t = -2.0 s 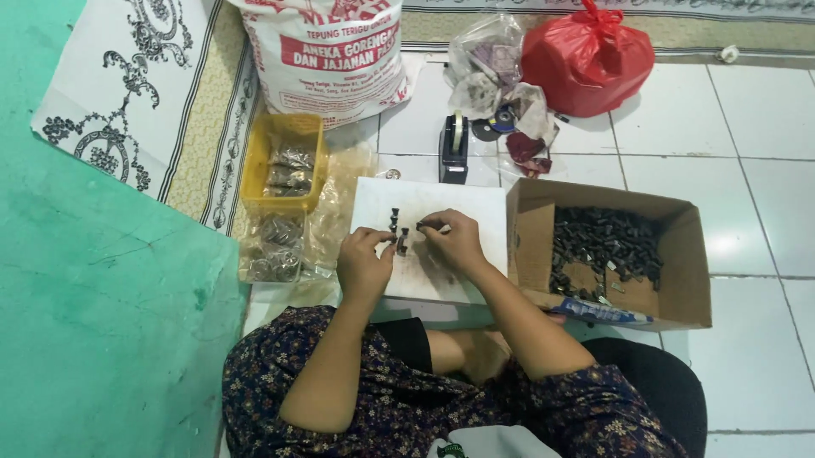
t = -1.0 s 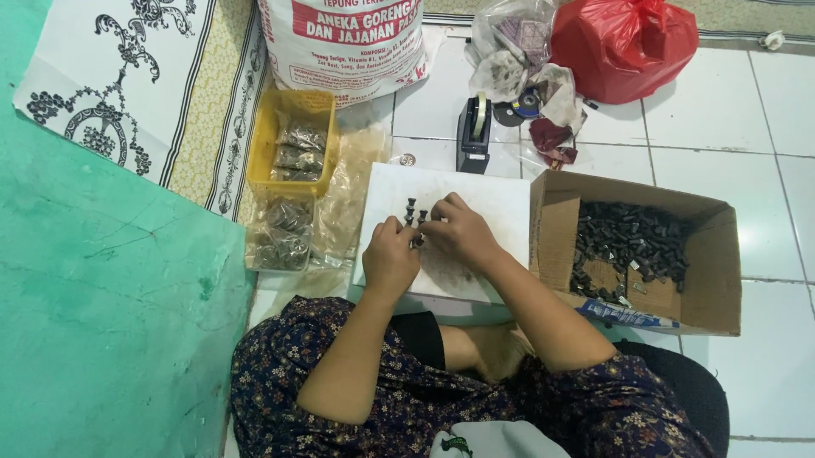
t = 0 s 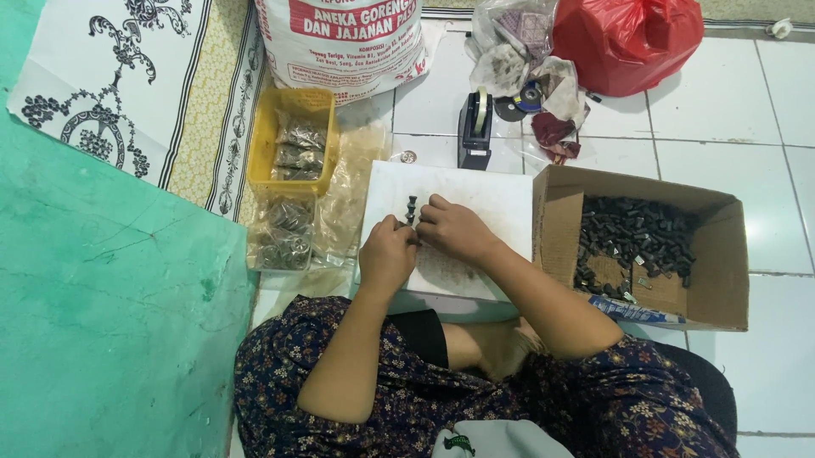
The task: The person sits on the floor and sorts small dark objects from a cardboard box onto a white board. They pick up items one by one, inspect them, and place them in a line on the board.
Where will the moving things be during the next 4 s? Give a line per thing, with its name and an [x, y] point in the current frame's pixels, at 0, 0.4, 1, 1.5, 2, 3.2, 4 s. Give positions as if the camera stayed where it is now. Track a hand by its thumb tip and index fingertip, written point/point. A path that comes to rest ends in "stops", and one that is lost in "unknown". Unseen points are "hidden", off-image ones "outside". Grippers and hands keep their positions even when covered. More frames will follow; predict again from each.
small dark metal piece: hidden hidden hidden hidden hidden [625, 253] [601, 265]
small dark metal piece: hidden hidden hidden hidden hidden [607, 249] [589, 265]
left hand: [410, 248]/[411, 245] [415, 244]/[418, 239] [416, 244]/[416, 239] [469, 240]/[468, 229] [620, 268]/[623, 263] [605, 256]/[611, 249] [592, 270]/[592, 263]
right hand: [420, 230]/[423, 229] [427, 232]/[428, 228] [427, 239]/[431, 231] [486, 234]/[489, 223] [658, 260]/[661, 255] [622, 260]/[623, 252] [598, 265]/[598, 260]

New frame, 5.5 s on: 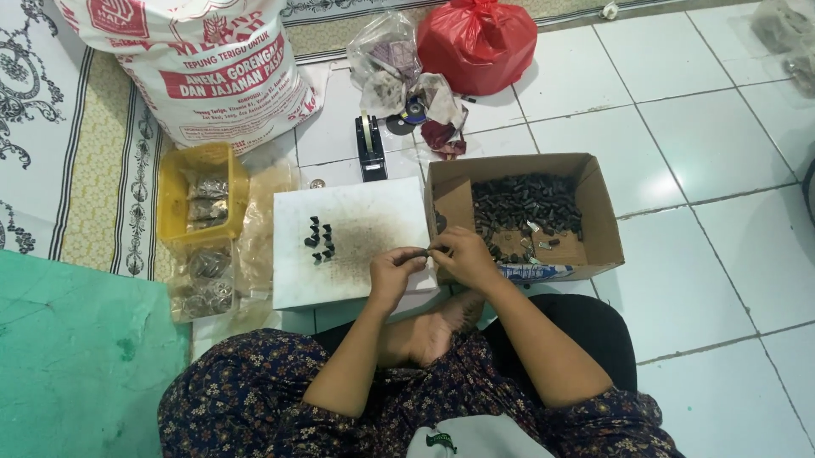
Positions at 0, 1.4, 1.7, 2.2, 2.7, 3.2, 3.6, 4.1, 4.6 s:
small dark metal piece: [434, 249] [353, 223] [328, 213] stops
small dark metal piece: [422, 254] [314, 227] [289, 231] [295, 240] [307, 242] [315, 247] stops
left hand: [426, 260]/[423, 250] [320, 229]/[320, 216] [294, 228]/[294, 217] [306, 244]/[298, 239] [308, 251]/[309, 241] [300, 229]/[300, 216] [490, 224]/[494, 211] [503, 237]/[506, 232] [507, 234]/[505, 223]
right hand: [433, 249]/[432, 246] [354, 228]/[355, 218] [329, 213]/[327, 208] [331, 217]/[329, 211] [360, 216]/[354, 204] [486, 190]/[489, 176] [537, 205]/[542, 196] [528, 231]/[523, 234] [510, 228]/[513, 227]

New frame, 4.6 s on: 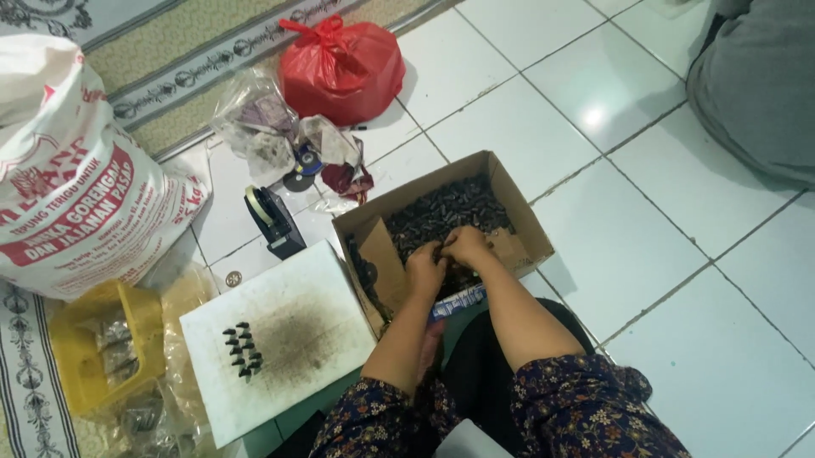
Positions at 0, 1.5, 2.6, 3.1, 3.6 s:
small dark metal piece: [444, 251] [377, 296] [376, 305] [379, 307] [373, 304]
small dark metal piece: [436, 252] [366, 303] [367, 314] [371, 314] [364, 310]
left hand: [442, 258]/[438, 246] [370, 309]/[368, 296] [374, 317]/[372, 307] stops
right hand: [443, 251]/[447, 248] [376, 300]/[379, 288] [378, 315]/[373, 302] [379, 317]/[375, 306] [372, 316]/[373, 306]

